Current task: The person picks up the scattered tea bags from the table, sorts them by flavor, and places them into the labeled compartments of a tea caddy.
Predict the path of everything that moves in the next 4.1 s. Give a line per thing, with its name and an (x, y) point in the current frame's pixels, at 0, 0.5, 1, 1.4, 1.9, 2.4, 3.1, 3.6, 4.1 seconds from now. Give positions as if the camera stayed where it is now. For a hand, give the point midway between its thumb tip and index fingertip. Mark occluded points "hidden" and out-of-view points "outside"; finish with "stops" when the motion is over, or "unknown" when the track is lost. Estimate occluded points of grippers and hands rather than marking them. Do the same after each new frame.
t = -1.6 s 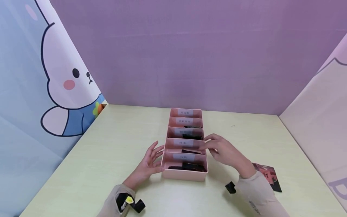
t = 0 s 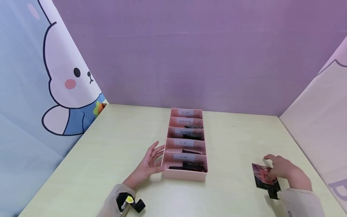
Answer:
black and pink tea bag packet: (265, 177) (265, 177) (266, 177) (263, 174) (258, 164) (250, 150) (231, 137) (214, 134) (197, 131)

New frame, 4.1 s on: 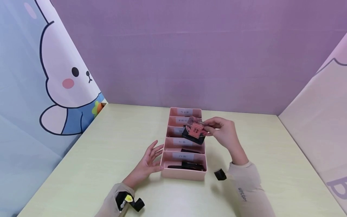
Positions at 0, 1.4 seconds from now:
black and pink tea bag packet: (195, 130) (175, 150)
right hand: (204, 126) (180, 154)

